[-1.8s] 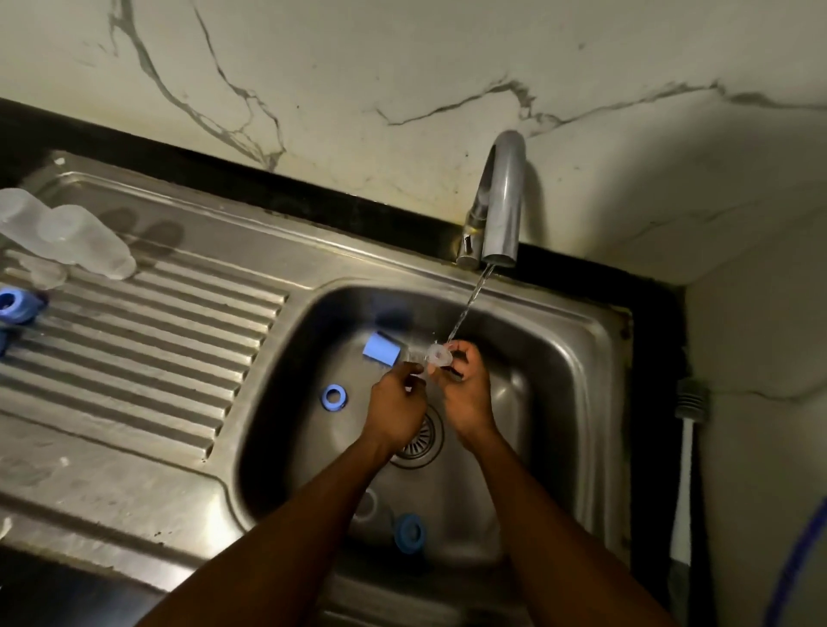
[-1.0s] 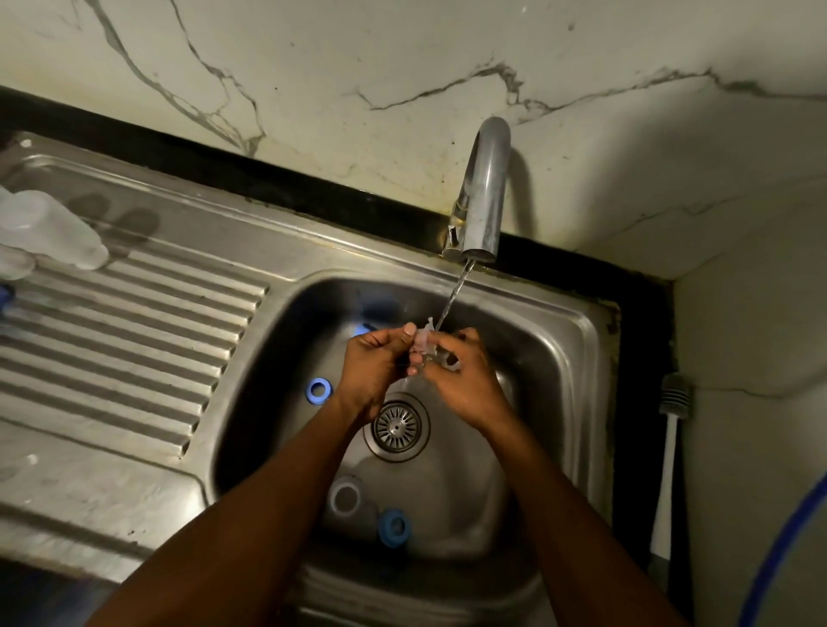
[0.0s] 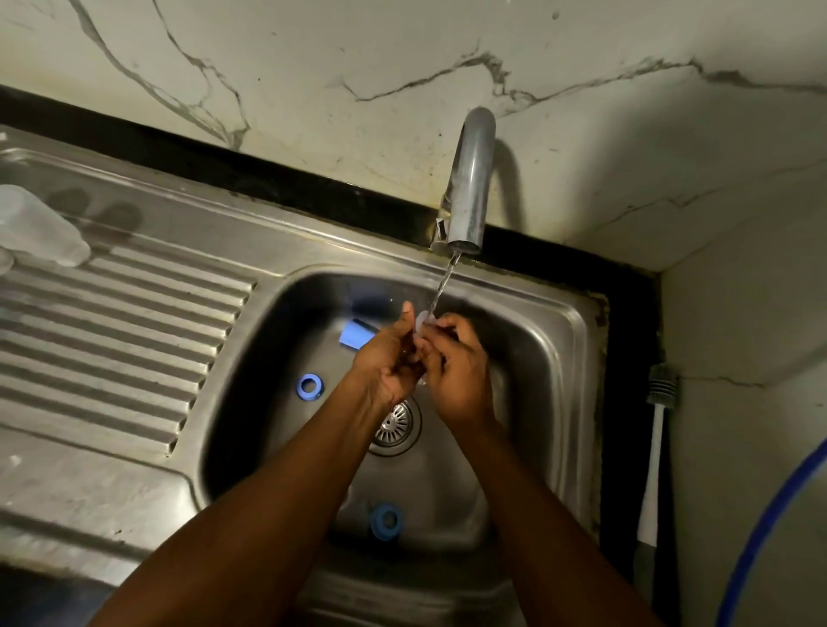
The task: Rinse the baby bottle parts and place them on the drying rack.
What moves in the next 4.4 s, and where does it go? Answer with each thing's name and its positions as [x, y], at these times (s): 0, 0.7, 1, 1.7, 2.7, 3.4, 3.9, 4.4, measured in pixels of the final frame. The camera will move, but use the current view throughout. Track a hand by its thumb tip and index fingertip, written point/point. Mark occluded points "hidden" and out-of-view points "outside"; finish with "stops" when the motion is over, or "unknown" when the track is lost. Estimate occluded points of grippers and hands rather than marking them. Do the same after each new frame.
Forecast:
clear bottle nipple: [424, 323] [420, 318] [409, 318] [425, 321] [423, 341] [414, 362] [407, 384] [360, 415]
left hand: [416, 307]/[431, 318] [415, 325]/[423, 325] [414, 320]/[420, 328] [400, 337]/[411, 328] [451, 338]/[446, 346] [429, 371]/[427, 359] [419, 389]/[420, 400] [354, 421]/[346, 468]
right hand: [424, 341]/[417, 321] [409, 333]/[414, 327] [405, 334]/[408, 320] [415, 326]/[403, 327] [431, 353]/[415, 348] [424, 372]/[404, 361] [410, 385]/[399, 402] [365, 433]/[362, 416]

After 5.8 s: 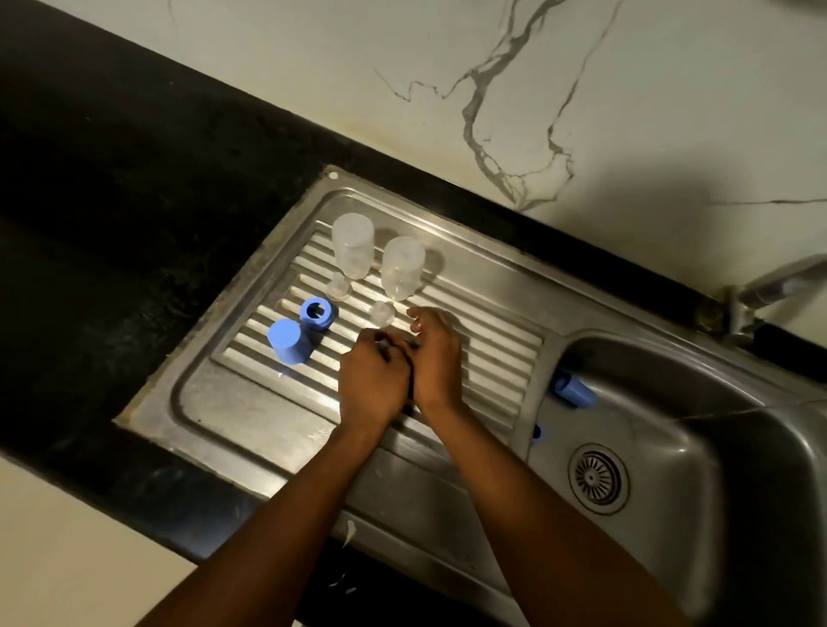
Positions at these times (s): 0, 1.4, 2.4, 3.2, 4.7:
blue bottle collar ring: [536, 432] [646, 409] [668, 407] [671, 403] [678, 389]
left hand: [387, 344]/[393, 341] [676, 424]/[674, 403] [689, 393]/[707, 424] [706, 395]/[734, 428] [695, 372]/[712, 397]
right hand: [408, 329]/[402, 322] [673, 427]/[674, 404] [712, 415]/[698, 424] [725, 408]/[700, 411] [731, 427]/[715, 402]

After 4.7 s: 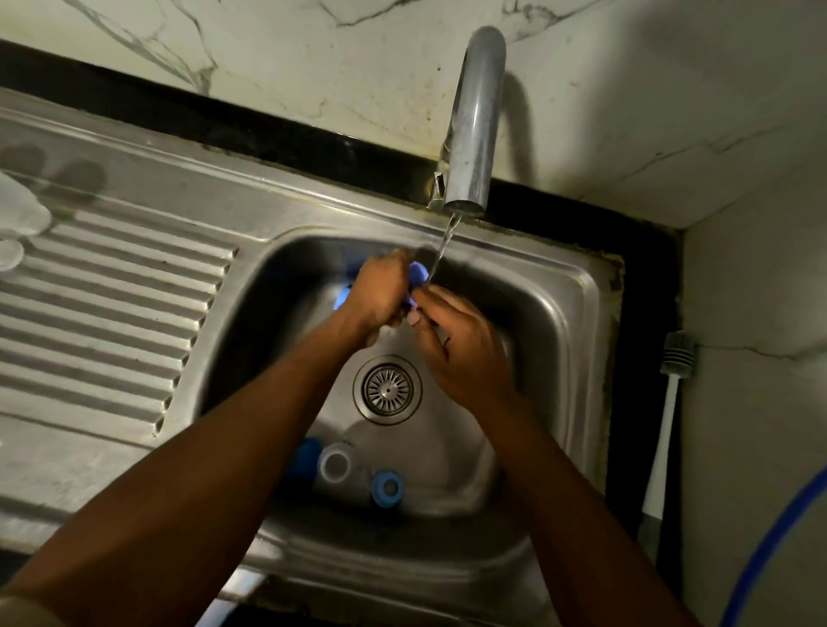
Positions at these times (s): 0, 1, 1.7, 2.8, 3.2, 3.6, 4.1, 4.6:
blue bottle collar ring: [417, 279] [435, 274] [414, 289] [418, 292] [419, 285] [418, 287] [416, 305] [419, 296]
left hand: [404, 255]/[422, 280] [429, 256]/[441, 282] [400, 263]/[414, 292] [404, 263]/[416, 295] [409, 255]/[422, 291] [411, 272]/[428, 291] [398, 287]/[420, 304] [432, 305]/[431, 282]
right hand: [421, 310]/[413, 285] [434, 287]/[427, 275] [411, 318]/[406, 297] [420, 317]/[414, 297] [416, 302]/[408, 294] [417, 299]/[423, 282] [411, 312]/[415, 303] [425, 284]/[397, 294]

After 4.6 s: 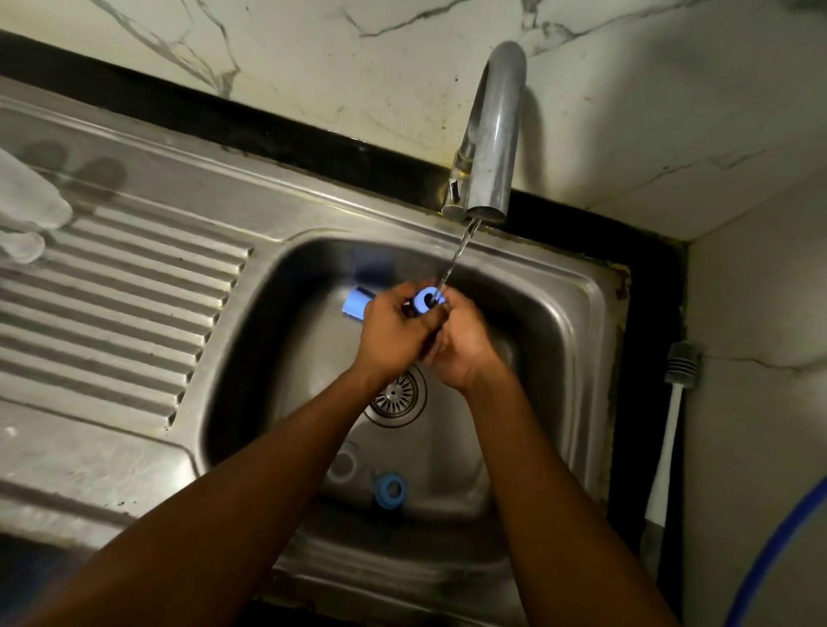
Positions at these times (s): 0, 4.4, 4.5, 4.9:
blue bottle collar ring: [429, 300] outside stops
blue bottle cap: [358, 304] hidden [360, 306] [389, 312]
left hand: [441, 309]/[441, 286] [325, 333]/[334, 336] [346, 351]/[342, 344] [345, 393]/[335, 372]

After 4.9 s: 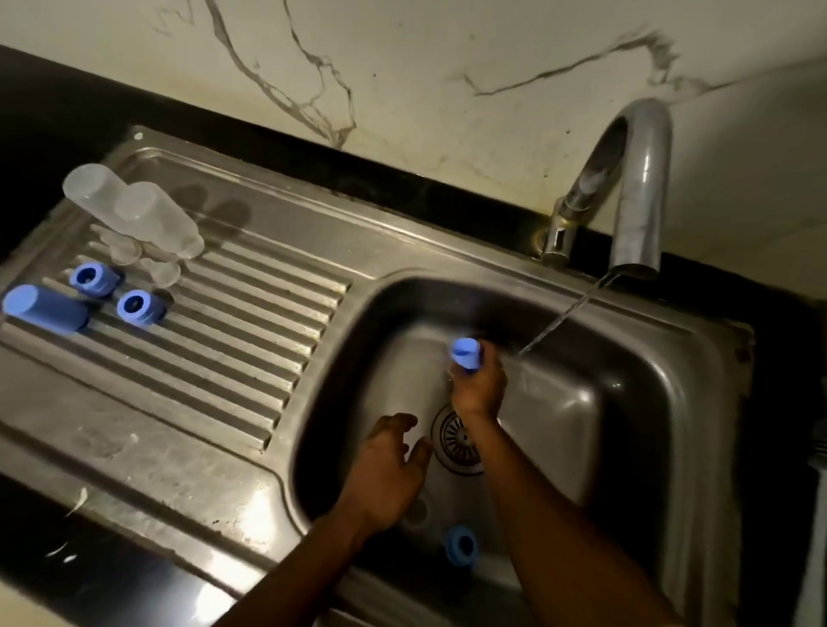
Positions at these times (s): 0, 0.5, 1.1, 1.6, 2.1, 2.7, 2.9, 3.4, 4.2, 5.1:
blue bottle cap: [467, 353] [519, 360] [514, 357] [532, 329] [538, 330] [518, 323] [517, 340] [534, 332] [535, 334] [517, 352]
left hand: [427, 436]/[416, 411] [475, 415]/[471, 387] [473, 401]/[463, 380] [521, 306]/[528, 315] [539, 287]/[527, 317] [523, 291]/[544, 311] [516, 306]/[542, 332] [535, 282]/[543, 313] [538, 285]/[536, 327] [507, 314]/[515, 336]
right hand: [450, 365]/[468, 344] [497, 367]/[515, 351] [492, 365]/[509, 348] [555, 322]/[543, 320] [525, 334]/[515, 338] [530, 312]/[510, 316] [503, 363]/[499, 349] [522, 354]/[517, 345] [513, 355]/[510, 349] [503, 387]/[499, 359]

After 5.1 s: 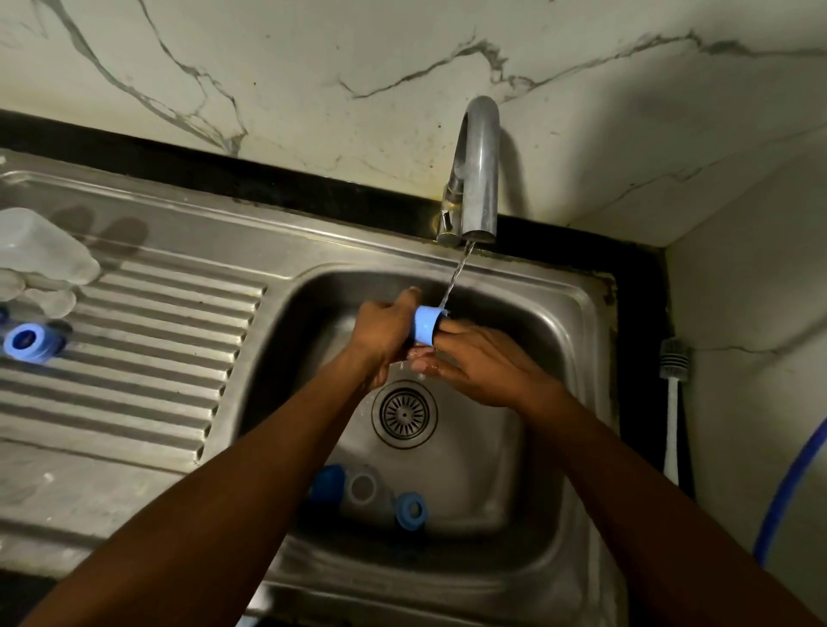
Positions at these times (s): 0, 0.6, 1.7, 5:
blue bottle cap: [428, 324] [456, 304] [434, 326] outside
left hand: [414, 292]/[426, 311] [479, 304]/[477, 297] [406, 305]/[432, 325] outside
right hand: [417, 356]/[414, 334] [453, 295]/[437, 294] [421, 338]/[425, 322] unknown

